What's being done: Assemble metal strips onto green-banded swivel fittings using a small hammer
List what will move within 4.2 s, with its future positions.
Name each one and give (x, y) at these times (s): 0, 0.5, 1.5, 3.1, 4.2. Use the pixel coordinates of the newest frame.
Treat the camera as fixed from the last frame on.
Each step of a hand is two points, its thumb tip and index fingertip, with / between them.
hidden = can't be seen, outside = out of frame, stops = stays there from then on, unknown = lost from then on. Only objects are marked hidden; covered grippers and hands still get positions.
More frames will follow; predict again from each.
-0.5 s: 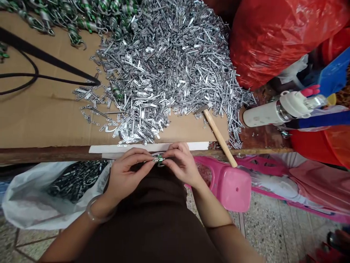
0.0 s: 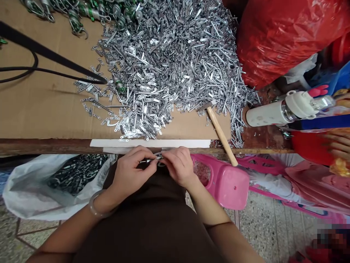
green-banded swivel fitting with hook: (157, 157) (160, 157) (159, 156) (159, 155) (156, 166)
small wooden-handled hammer: (220, 134) (220, 134) (220, 134) (204, 131) (214, 136)
left hand: (154, 158)/(156, 160) (154, 162)/(161, 157) (157, 158)/(157, 156) (153, 158)/(156, 158) (150, 172)/(155, 174)
right hand: (163, 159)/(160, 156) (163, 153)/(162, 158) (167, 135)/(166, 133) (198, 136)/(192, 133) unknown

